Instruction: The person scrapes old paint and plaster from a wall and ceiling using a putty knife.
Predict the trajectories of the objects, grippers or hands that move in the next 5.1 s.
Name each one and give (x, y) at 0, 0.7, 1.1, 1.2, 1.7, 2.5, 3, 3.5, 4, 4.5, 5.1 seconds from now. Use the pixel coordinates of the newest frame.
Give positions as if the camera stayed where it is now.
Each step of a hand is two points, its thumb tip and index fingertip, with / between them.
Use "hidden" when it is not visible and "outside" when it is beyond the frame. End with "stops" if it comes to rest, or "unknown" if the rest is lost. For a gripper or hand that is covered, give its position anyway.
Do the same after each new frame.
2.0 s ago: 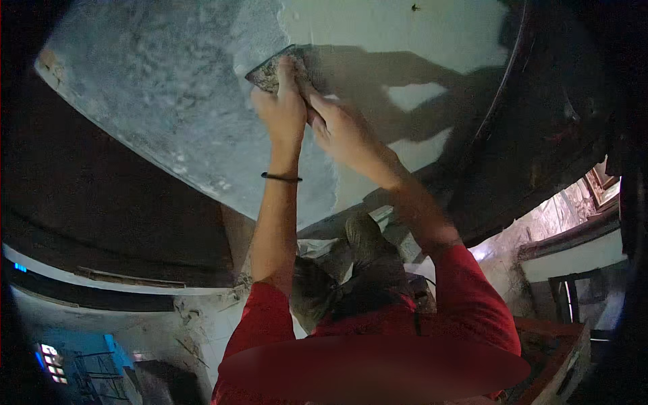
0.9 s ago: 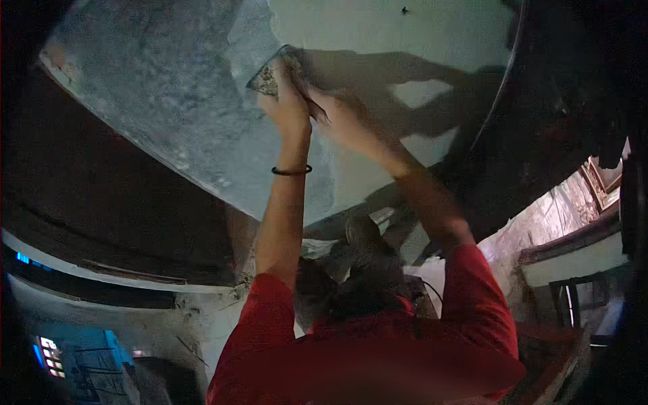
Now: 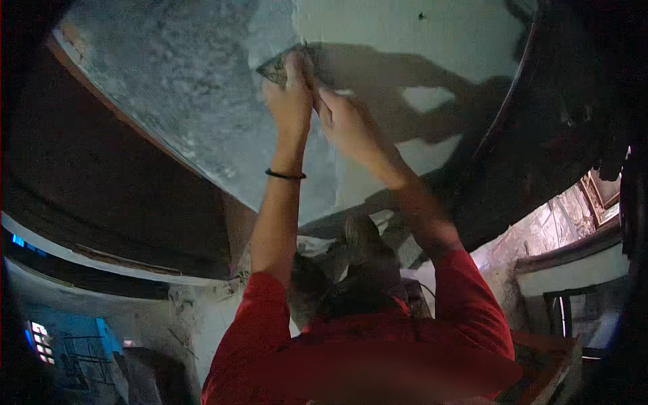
metal putty knife with wooden handle: (296, 77) (297, 68) (298, 64) (295, 67) (297, 71) (310, 69) (308, 79) (306, 58) (309, 49) (317, 71) (320, 66)
left hand: (293, 60)/(306, 76) (296, 54)/(305, 68) (294, 47)/(307, 68) (294, 47)/(308, 67) (288, 45)/(303, 60) (304, 58)/(316, 75) (299, 56)/(315, 76) (296, 43)/(311, 55) (296, 32)/(310, 48) (316, 54)/(326, 69) (308, 52)/(322, 69)
right hand: (321, 103)/(316, 90) (321, 96)/(321, 88) (323, 92)/(321, 80) (325, 93)/(322, 80) (322, 86)/(318, 73) (329, 98)/(327, 85) (337, 100)/(337, 89) (332, 81)/(332, 68) (330, 78)/(326, 64) (346, 100)/(343, 84) (344, 90)/(341, 78)

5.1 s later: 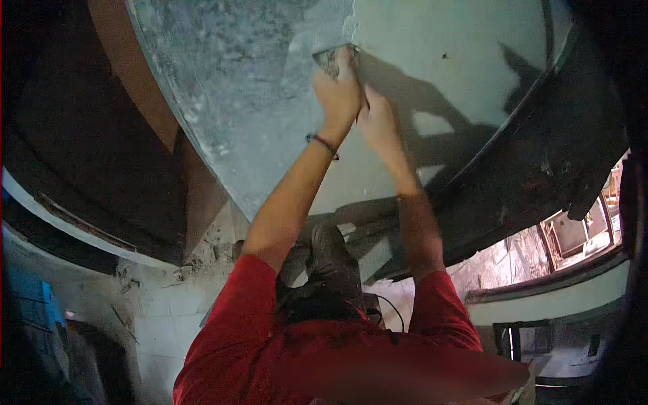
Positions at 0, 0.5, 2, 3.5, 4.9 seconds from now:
metal putty knife with wooden handle: (345, 72) (351, 67) (384, 217) (307, 180) (316, 178)
left hand: (342, 56)/(345, 75) (347, 52)/(351, 69) (217, 250)/(233, 240) (311, 181)/(304, 176) (322, 167)/(320, 176)
right hand: (359, 100)/(358, 89) (361, 102)/(359, 84) (396, 232)/(395, 225) (316, 191)/(312, 193) (321, 191)/(321, 197)

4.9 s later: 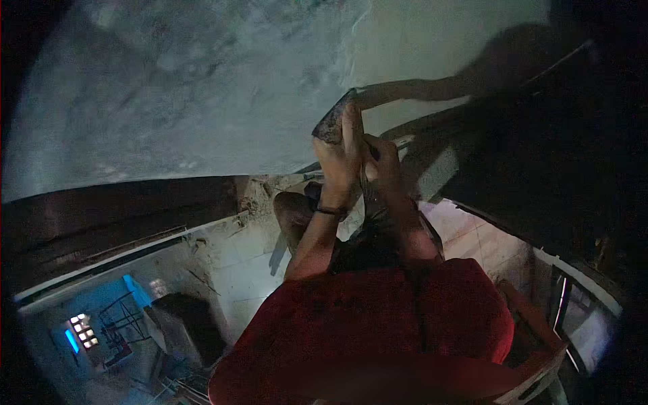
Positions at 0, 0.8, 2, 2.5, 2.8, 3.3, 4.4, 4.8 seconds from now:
metal putty knife with wooden handle: (346, 127) (393, 140) (334, 23) (331, 27) (312, 42) (328, 44) (335, 49) (315, 21)
left hand: (350, 115)/(351, 123) (377, 184)/(369, 180) (349, 191)/(350, 192) (348, 199)/(349, 197) (339, 192)/(343, 186) (327, 23)/(313, 25) (329, 8)/(331, 31) (322, 2)/(311, 2)
right hand: (357, 144)/(360, 148) (404, 161)/(405, 162) (350, 77)/(351, 25) (334, 82)/(337, 22) (322, 91)/(332, 28) (346, 103)/(342, 49) (367, 93)/(362, 37) (366, 78)/(351, 41)

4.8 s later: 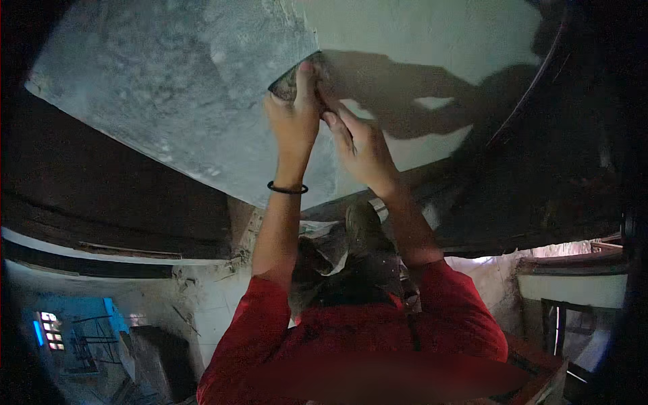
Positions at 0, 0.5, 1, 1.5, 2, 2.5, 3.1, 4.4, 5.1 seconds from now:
metal putty knife with wooden handle: (307, 89) (318, 96) (322, 104) (319, 92) (320, 95) (319, 105) (318, 93) (321, 93) (318, 36)
left hand: (311, 78)/(306, 78) (315, 73)/(320, 97) (314, 80)/(325, 101) (314, 75)/(321, 101) (309, 73)/(317, 96) (313, 74)/(318, 97) (311, 68)/(324, 90) (309, 69)/(320, 94) (308, 19)/(320, 48)
right hand: (333, 123)/(326, 102) (341, 124)/(338, 110) (346, 129)/(342, 115) (345, 122)/(341, 105) (343, 122)/(340, 104) (343, 124)/(342, 110) (342, 122)/(342, 105) (344, 117)/(341, 104) (352, 71)/(351, 58)

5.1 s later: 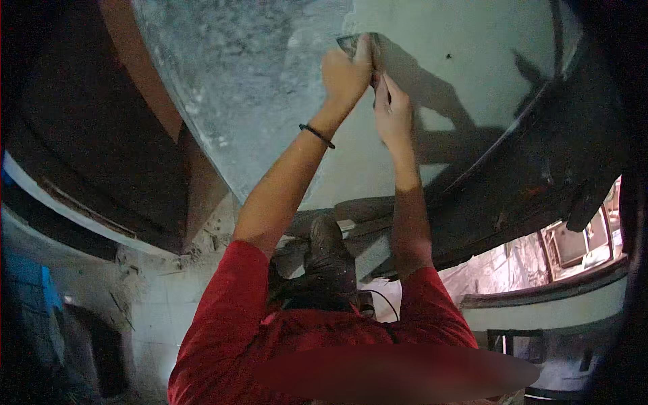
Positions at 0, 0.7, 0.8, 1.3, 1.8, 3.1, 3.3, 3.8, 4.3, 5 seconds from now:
metal putty knife with wooden handle: (368, 60) (286, 224) (270, 224) (229, 259) (264, 244) (277, 227) stops
left hand: (371, 46)/(364, 68) (277, 211)/(286, 215) (264, 210)/(274, 216) (219, 245)/(223, 241) (254, 227)/(262, 231) (252, 220)/(268, 233) (251, 222)/(269, 232) (253, 221)/(269, 242) (254, 221)/(268, 239) (254, 223)/(265, 245)
right hand: (381, 91)/(379, 83) (329, 238)/(331, 218) (362, 225)/(361, 205) (339, 238)/(340, 224) (279, 263)/(285, 268) (291, 246)/(296, 254) (292, 250)/(298, 255) stops

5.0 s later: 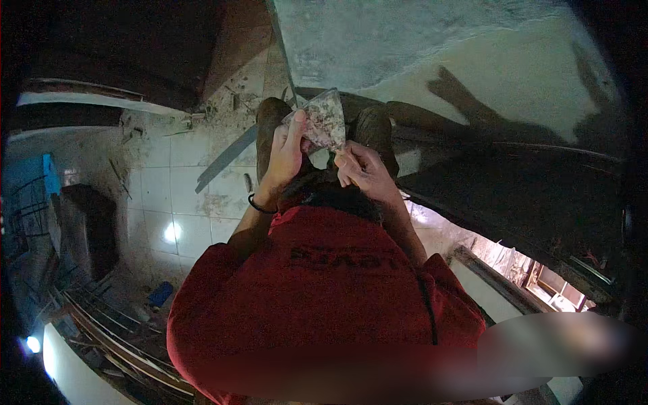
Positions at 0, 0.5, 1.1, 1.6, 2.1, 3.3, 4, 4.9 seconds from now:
metal putty knife with wooden handle: (326, 126) (325, 127) (363, 93) (393, 63) (414, 58) (396, 59) (395, 52) (418, 39)
left hand: (298, 112)/(304, 140) (307, 124)/(302, 129) (366, 88)/(368, 83) (388, 62)/(389, 49) (426, 52)/(411, 63) (395, 55)/(402, 40) (402, 50)/(400, 42) (424, 43)/(417, 37)
right hand: (338, 160)/(339, 163) (333, 155)/(334, 151) (365, 111)/(358, 119) (402, 80)/(387, 88) (409, 77)/(396, 80) (399, 74)/(392, 79) (398, 73)/(385, 79) (411, 61)/(391, 60)

